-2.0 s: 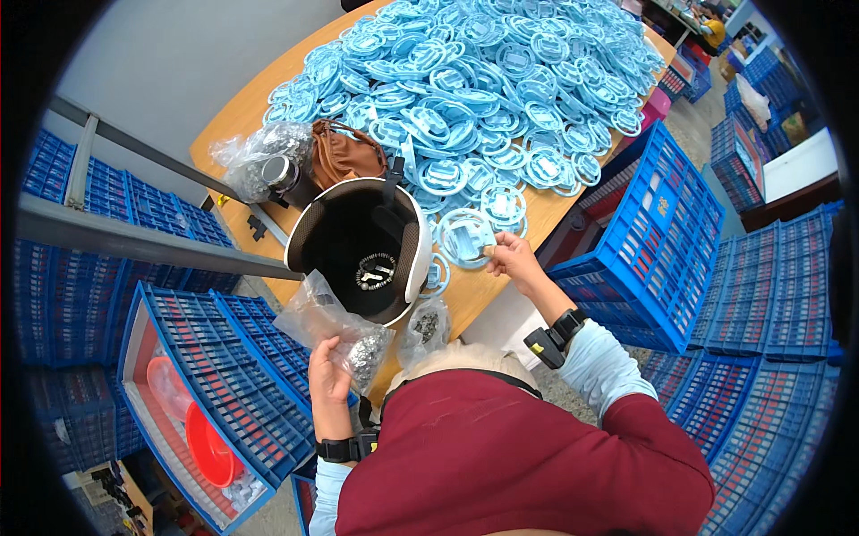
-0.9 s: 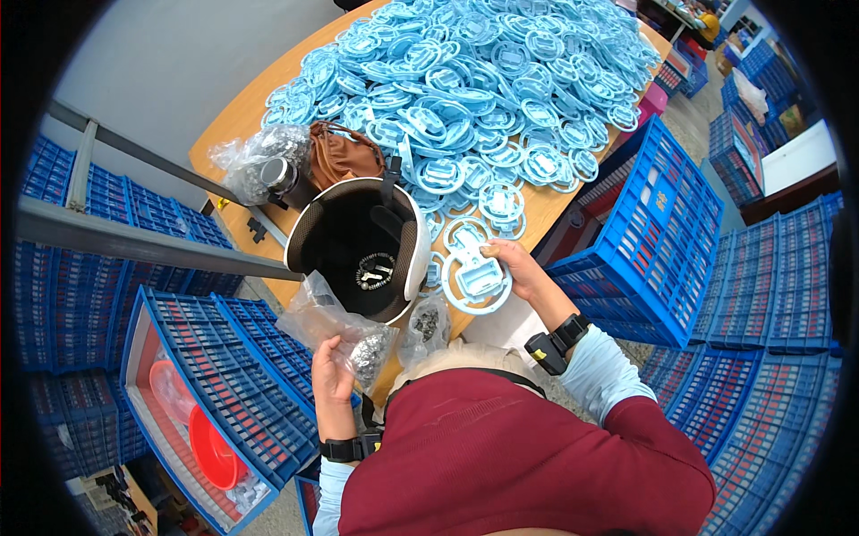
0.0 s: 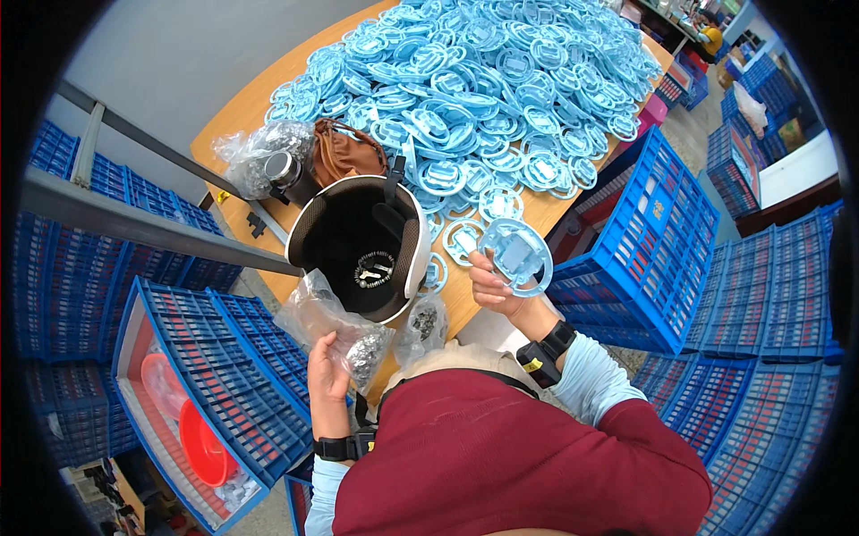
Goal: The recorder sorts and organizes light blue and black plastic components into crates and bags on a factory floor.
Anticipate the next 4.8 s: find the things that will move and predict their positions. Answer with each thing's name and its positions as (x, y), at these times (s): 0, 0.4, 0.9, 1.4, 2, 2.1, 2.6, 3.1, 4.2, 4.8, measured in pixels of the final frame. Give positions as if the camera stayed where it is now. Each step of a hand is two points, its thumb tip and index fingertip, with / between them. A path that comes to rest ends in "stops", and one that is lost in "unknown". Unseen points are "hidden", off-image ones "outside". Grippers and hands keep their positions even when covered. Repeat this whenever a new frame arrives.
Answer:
light blue plastic wheel-shaped part: (515, 257) (512, 259) (509, 266) (450, 315) (455, 309) (456, 309) (456, 309) (456, 308) (449, 309) (457, 306)
right hand: (503, 246)/(493, 267) (502, 248)/(491, 272) (499, 252)/(490, 277) (447, 262)/(451, 288) (453, 264)/(455, 285) (454, 263)/(457, 285) (455, 262)/(457, 285) (453, 259)/(455, 286) (444, 261)/(450, 288) (456, 263)/(459, 286)

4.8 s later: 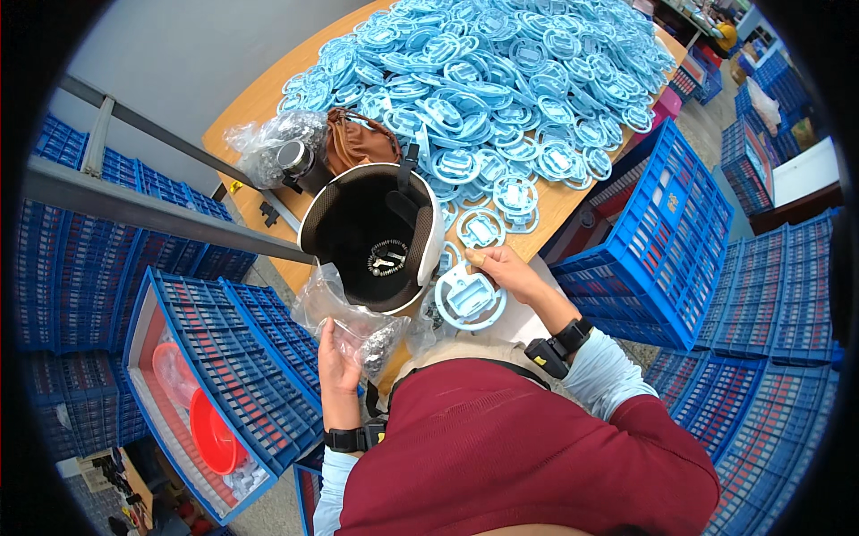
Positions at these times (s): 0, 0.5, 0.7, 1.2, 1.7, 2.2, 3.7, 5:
light blue plastic wheel-shaped part: (470, 295) (495, 248) (490, 240) (487, 241) (485, 243) (482, 243) (486, 231) (480, 229)
right hand: (469, 251)/(472, 275) (512, 228)/(507, 238) (507, 236)/(502, 238) (507, 236)/(500, 238) (508, 236)/(501, 238) (504, 235)/(497, 238) (504, 231)/(499, 230) (464, 320)/(445, 294)

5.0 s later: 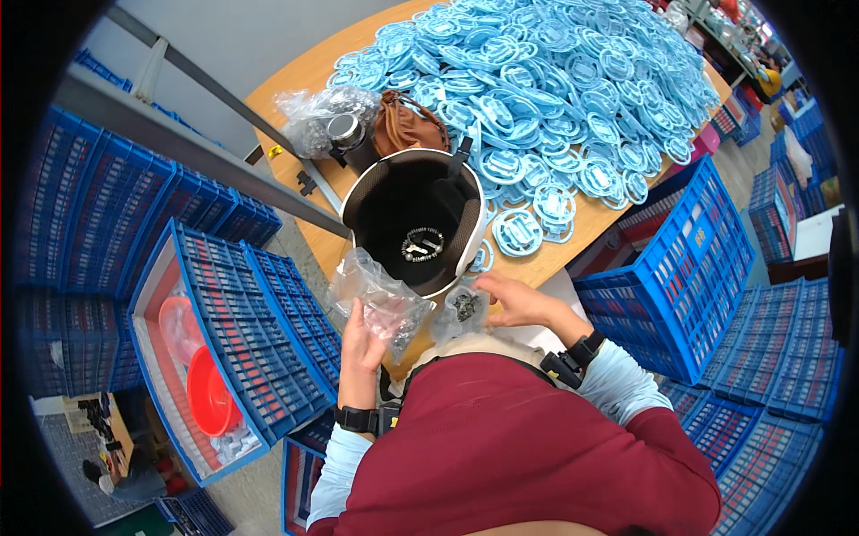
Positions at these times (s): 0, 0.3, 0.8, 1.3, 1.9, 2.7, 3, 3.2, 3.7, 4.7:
clear bag of shiny silver metal parts: (383, 303) (386, 314) (385, 317) (375, 316) (372, 324) (378, 326) (375, 320) stops
left hand: (354, 299)/(381, 293) (350, 308)/(379, 298) (346, 314)/(377, 303) (339, 309)/(365, 300) (338, 323)/(365, 311) (340, 323)/(363, 310) (337, 318)/(362, 305) stops
right hand: (490, 317)/(475, 289) (482, 303)/(480, 297) (477, 301)/(480, 303) (463, 308)/(460, 278) (465, 306)/(463, 293) (498, 274)/(495, 267) (533, 249)/(533, 252) (528, 246)/(529, 251) (524, 237)/(526, 240) (528, 238)/(532, 244)

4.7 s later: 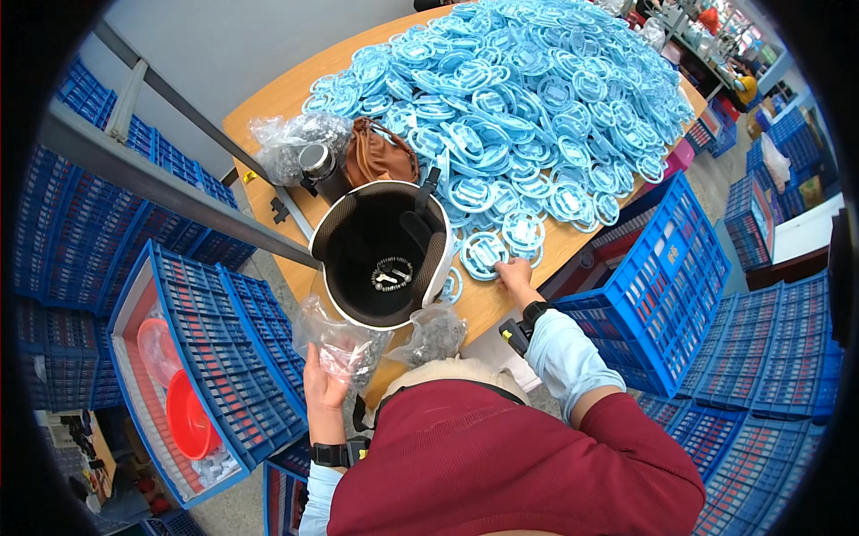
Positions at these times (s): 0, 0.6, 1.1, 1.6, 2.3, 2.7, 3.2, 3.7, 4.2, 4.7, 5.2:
light blue plastic wheel-shaped part: (485, 255) (479, 255) (479, 244) (478, 242) (509, 240) (530, 247) (565, 255) (570, 254) (484, 258) (453, 262) (451, 273)
right hand: (497, 263)/(502, 269) (498, 263)/(506, 259) (503, 240)/(498, 237) (500, 237)/(491, 228) (502, 229)/(484, 222) (527, 234)/(495, 230) (549, 237)/(524, 234) (555, 236)/(527, 232) (499, 232)/(486, 229) (476, 244)/(474, 240) (481, 251)/(477, 248)

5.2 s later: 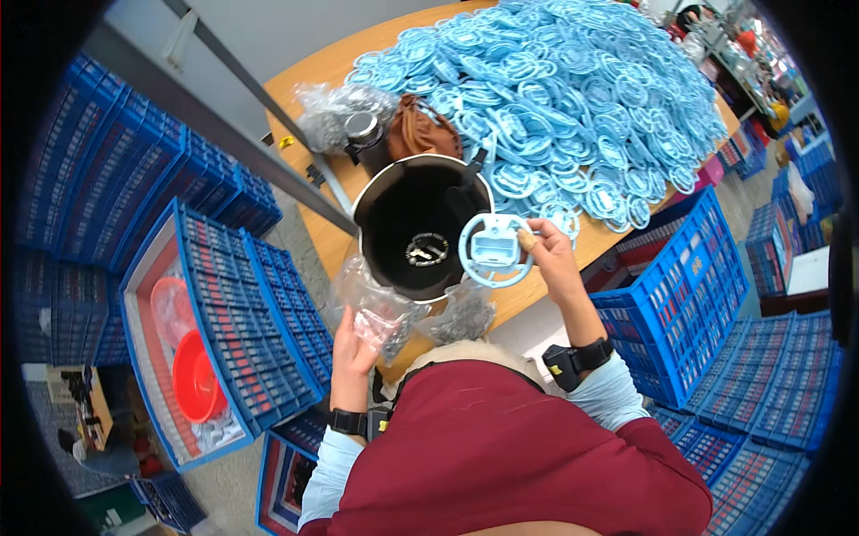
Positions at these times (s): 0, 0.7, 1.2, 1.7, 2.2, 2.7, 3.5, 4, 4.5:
light blue plastic wheel-shaped part: (495, 249) (512, 284) (514, 284) (511, 285) (514, 276) stops
clear bag of shiny silver metal parts: (377, 310) (362, 333) (373, 336) (376, 340) (371, 340) stops
left hand: (345, 306)/(371, 298) (334, 332)/(358, 324) (341, 336)/(361, 324) (346, 335)/(362, 325) (351, 336)/(363, 328) (352, 334)/(363, 327) (348, 341)/(361, 331) (343, 341)/(361, 329) (355, 339)/(366, 333)
right hand: (523, 234)/(518, 230) (530, 278)/(528, 276) (532, 280)/(533, 269) (529, 278)/(526, 273) (527, 273)/(530, 254) (527, 268)/(528, 257) (485, 320)/(480, 290) (488, 325)/(486, 295) (489, 324)/(487, 299)

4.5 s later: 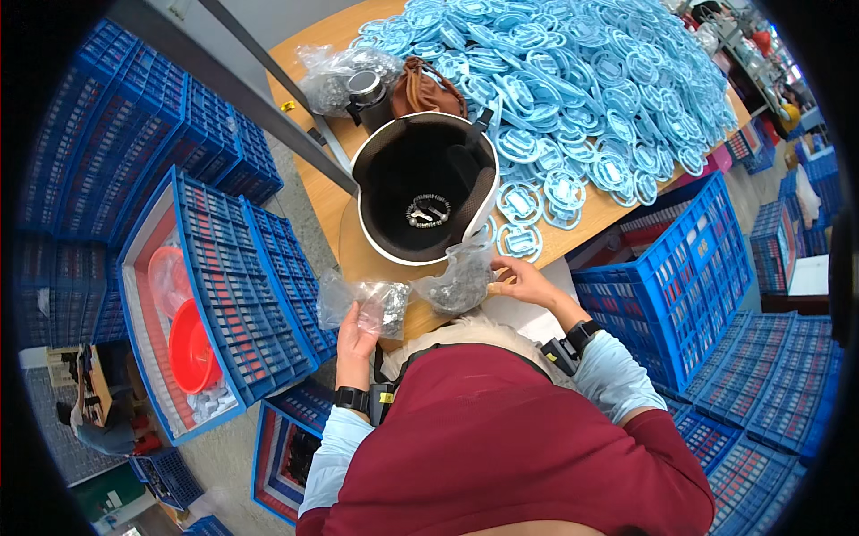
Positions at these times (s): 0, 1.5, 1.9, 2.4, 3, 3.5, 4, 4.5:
clear bag of shiny silver metal parts: (368, 304) (365, 306) (370, 310) (380, 313) (387, 311) stops
clear bag of dark gray metal parts: (459, 283) (463, 280) (463, 280) (463, 280) (463, 280) (463, 280) (466, 285) (494, 272)
left hand: (354, 302)/(365, 296) (346, 304)/(364, 296) (353, 307)/(373, 300) (362, 304)/(385, 302) (381, 318)/(379, 309) (368, 325)/(360, 315) (400, 314)/(397, 307) (457, 307)/(453, 301)
right hand: (492, 289)/(491, 264) (536, 254)/(551, 250) (532, 253)/(539, 246) (527, 259)/(531, 255) (525, 265)/(526, 264) (522, 261)/(524, 261) (501, 292)/(506, 256) (470, 313)/(487, 273)

